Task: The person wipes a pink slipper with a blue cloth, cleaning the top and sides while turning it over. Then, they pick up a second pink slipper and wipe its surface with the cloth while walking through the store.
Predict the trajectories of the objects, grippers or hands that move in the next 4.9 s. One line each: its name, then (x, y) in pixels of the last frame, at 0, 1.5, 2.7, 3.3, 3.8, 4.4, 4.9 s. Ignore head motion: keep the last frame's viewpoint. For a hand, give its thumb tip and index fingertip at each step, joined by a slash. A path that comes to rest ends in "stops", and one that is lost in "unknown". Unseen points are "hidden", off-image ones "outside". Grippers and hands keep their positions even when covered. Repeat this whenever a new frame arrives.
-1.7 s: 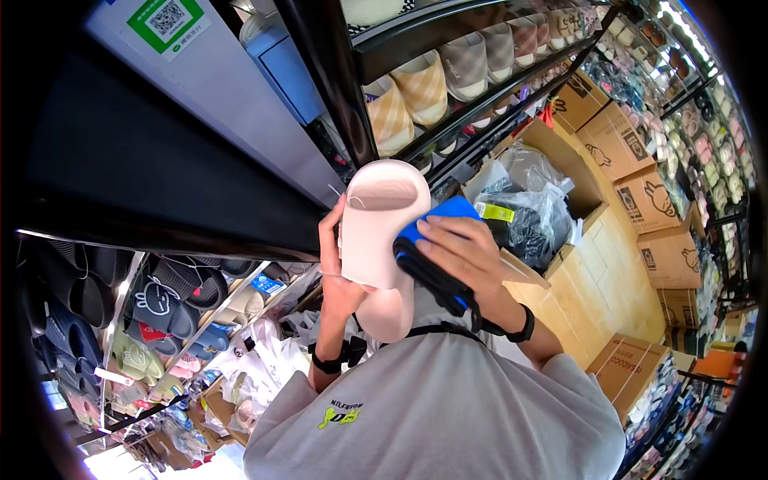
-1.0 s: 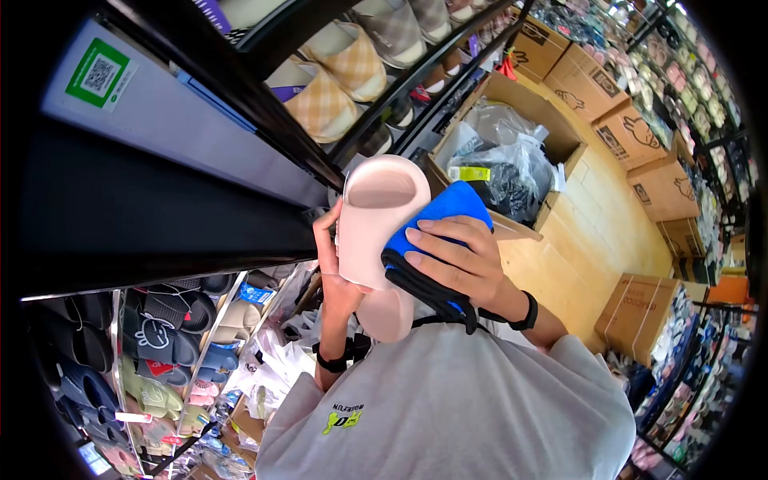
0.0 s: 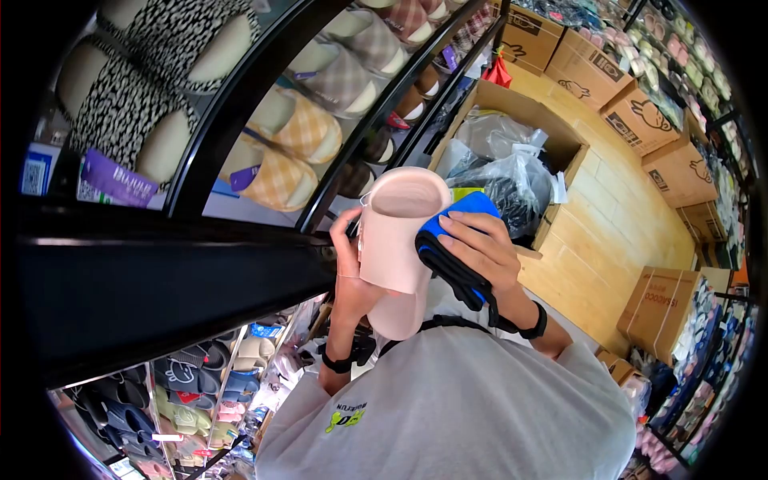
pair of pink slippers: (396, 250) (525, 189) (508, 212) (528, 207) (513, 205) stops
blue and black cloth: (460, 244) (571, 213) (562, 230) (581, 223) (563, 223) (558, 217) (557, 226)
left hand: (410, 268)/(349, 203) (541, 225)/(505, 130) (518, 239)/(476, 153) (538, 238)/(504, 146) (517, 220)/(483, 147) (512, 226)/(478, 148) (512, 219)/(485, 150)
right hand: (442, 259)/(440, 234) (551, 226)/(560, 202) (541, 240)/(548, 220) (564, 229)/(572, 207) (547, 230)/(550, 211) (541, 224)/(545, 201) (540, 239)/(538, 221)

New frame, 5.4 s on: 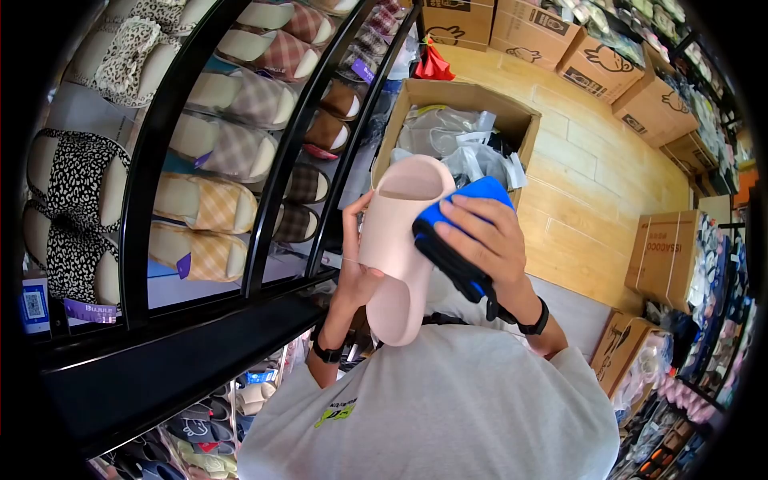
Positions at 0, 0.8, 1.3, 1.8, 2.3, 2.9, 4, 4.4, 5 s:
pair of pink slippers: (396, 245) (390, 253) (377, 257) (376, 266) (367, 273) (353, 271) stops
blue and black cloth: (463, 236) (456, 246) (439, 261) (433, 260) (422, 266) (403, 290) (407, 275) (404, 277) (411, 271)
left hand: (382, 266)/(364, 184) (375, 272)/(362, 189) (369, 275)/(355, 187) (367, 287)/(357, 207) (358, 298)/(344, 222) (339, 298)/(322, 216) (342, 299)/(330, 215) (343, 299)/(317, 210) (349, 299)/(319, 207)
right hand: (453, 247)/(439, 220) (444, 260)/(427, 236) (427, 273)/(409, 254) (422, 275)/(400, 264) (414, 273)/(395, 254) (395, 312)/(368, 304) (396, 291)/(372, 274) (396, 294)/(370, 279) (403, 290)/(376, 276)

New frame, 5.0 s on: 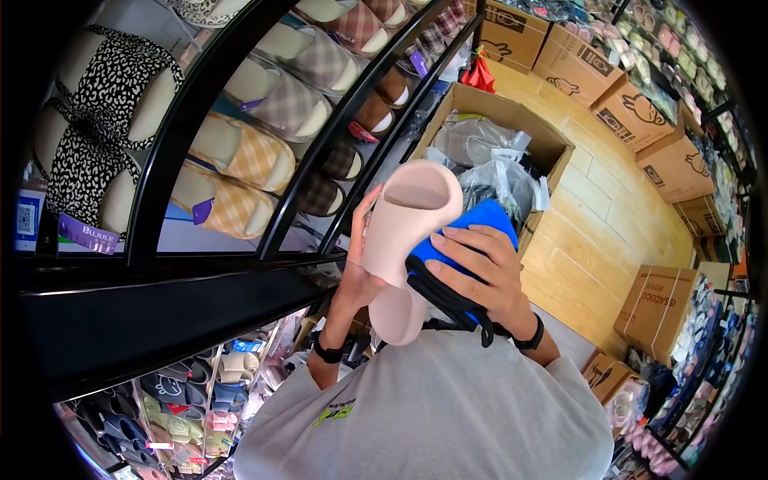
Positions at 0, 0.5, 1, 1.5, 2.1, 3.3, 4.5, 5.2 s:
pair of pink slippers: (398, 245) (405, 246) (412, 238) (410, 240) (410, 242) (422, 246) (408, 242) (350, 255)
blue and black cloth: (462, 260) (474, 249) (474, 255) (477, 250) (474, 249) (487, 249) (478, 233) (386, 292)
left hand: (399, 276)/(371, 180) (410, 279)/(377, 183) (409, 272)/(386, 174) (408, 272)/(377, 179) (407, 274)/(379, 192) (419, 280)/(388, 182) (408, 272)/(378, 180) (312, 294)/(331, 212)
right hand: (447, 278)/(429, 259) (462, 259)/(449, 233) (456, 274)/(442, 253) (464, 263)/(450, 241) (460, 259)/(452, 234) (473, 255)/(470, 226) (461, 241)/(457, 214) (380, 328)/(350, 325)

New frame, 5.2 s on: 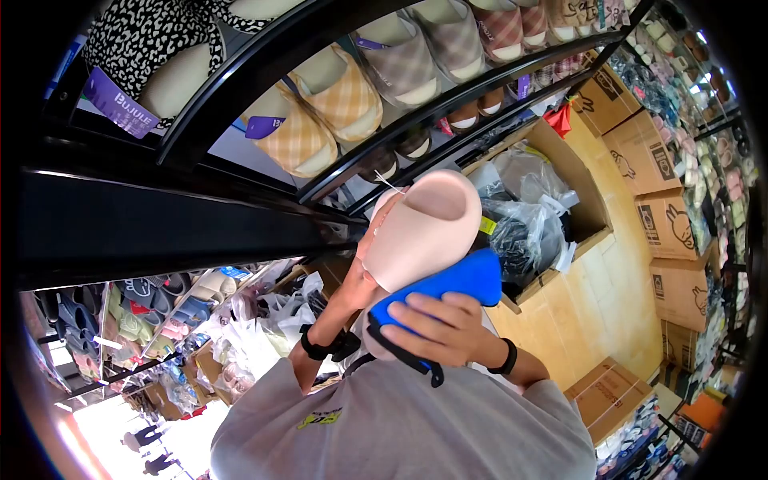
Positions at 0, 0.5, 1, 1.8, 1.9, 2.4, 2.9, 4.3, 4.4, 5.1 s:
pair of pink slippers: (410, 250) (371, 246) (354, 233) (335, 224) (345, 233) (342, 239) (343, 242) (329, 195) (322, 191) (338, 183)
blue and black cloth: (434, 304) (402, 302) (419, 255) (382, 263) (403, 254) (395, 266) (393, 282) (331, 252) (339, 240) (333, 239)
left hand: (362, 276)/(403, 194) (297, 241)/(379, 172) (301, 233)/(373, 168) (289, 237)/(360, 148) (298, 249)/(369, 158) (306, 269)/(369, 162) (301, 289)/(366, 164) (305, 215)/(354, 148) (304, 212)/(351, 147) (318, 212)/(349, 161)
right hand: (411, 334)/(387, 321) (382, 322)/(358, 309) (399, 255)/(387, 220) (367, 272)/(348, 244) (389, 248)/(391, 218) (377, 260)/(378, 230) (372, 277)/(364, 259) (309, 270)/(281, 250) (324, 253)/(297, 230) (313, 259)/(288, 232)

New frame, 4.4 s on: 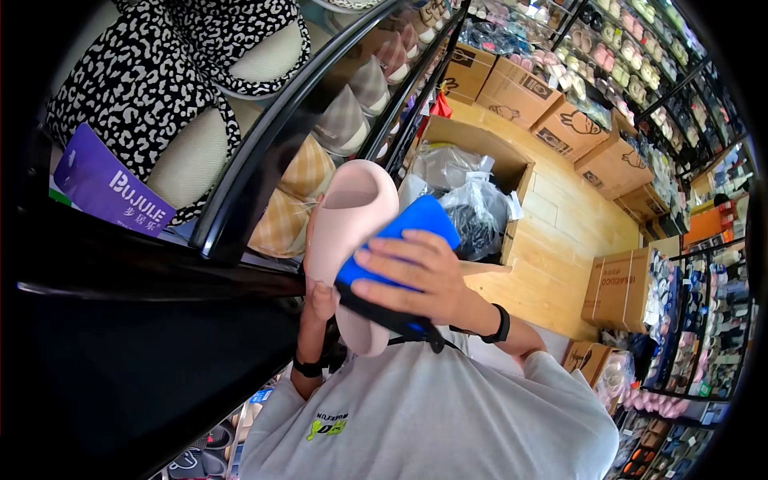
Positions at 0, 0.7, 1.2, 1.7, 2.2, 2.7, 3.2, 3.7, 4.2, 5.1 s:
blue and black cloth: (397, 265) (387, 272) (386, 267) (387, 265) (379, 287) (380, 289) (387, 291) (401, 270) stops
left hand: (347, 265)/(339, 199) (349, 265)/(338, 215) (346, 269)/(335, 225) (346, 279)/(335, 244) (345, 285)/(338, 256) (345, 277)/(347, 262) (343, 236)/(344, 197) (317, 261)/(330, 203) (312, 259)/(334, 207) unknown
right hand: (385, 289)/(359, 278) (376, 302)/(345, 290) (376, 288)/(348, 269) (376, 290)/(348, 271) (369, 319)/(335, 307) (369, 320)/(335, 310) (379, 323)/(349, 310) (395, 292)/(370, 275) (395, 291)/(372, 273) (393, 289)/(370, 268)

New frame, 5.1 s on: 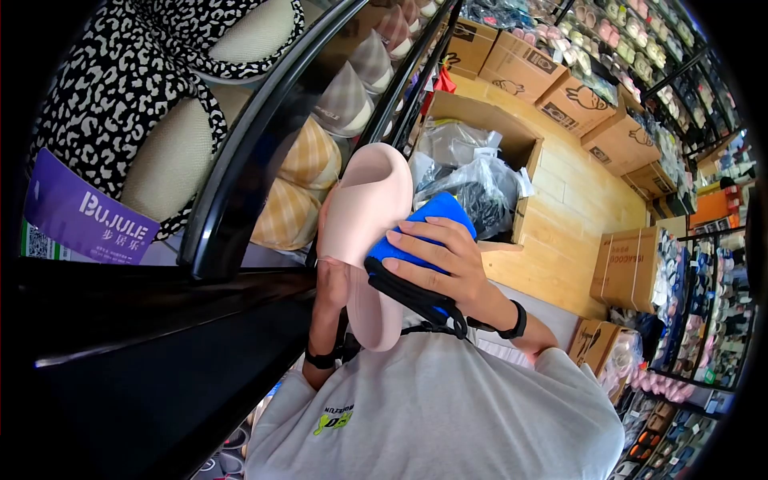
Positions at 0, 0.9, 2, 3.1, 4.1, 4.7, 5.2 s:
pair of pink slippers: hidden hidden (388, 298) (546, 423) (625, 393) (630, 388) (634, 386)
blue and black cloth: (420, 258) (415, 262) (429, 269) (572, 407) (635, 387) (639, 377) (644, 374)
right hand: (409, 281)/(384, 261) (410, 288)/(382, 273) (424, 300)/(405, 302) (575, 403)/(572, 424) (635, 378)/(641, 391) (639, 370)/(645, 383) (644, 364)/(651, 376)

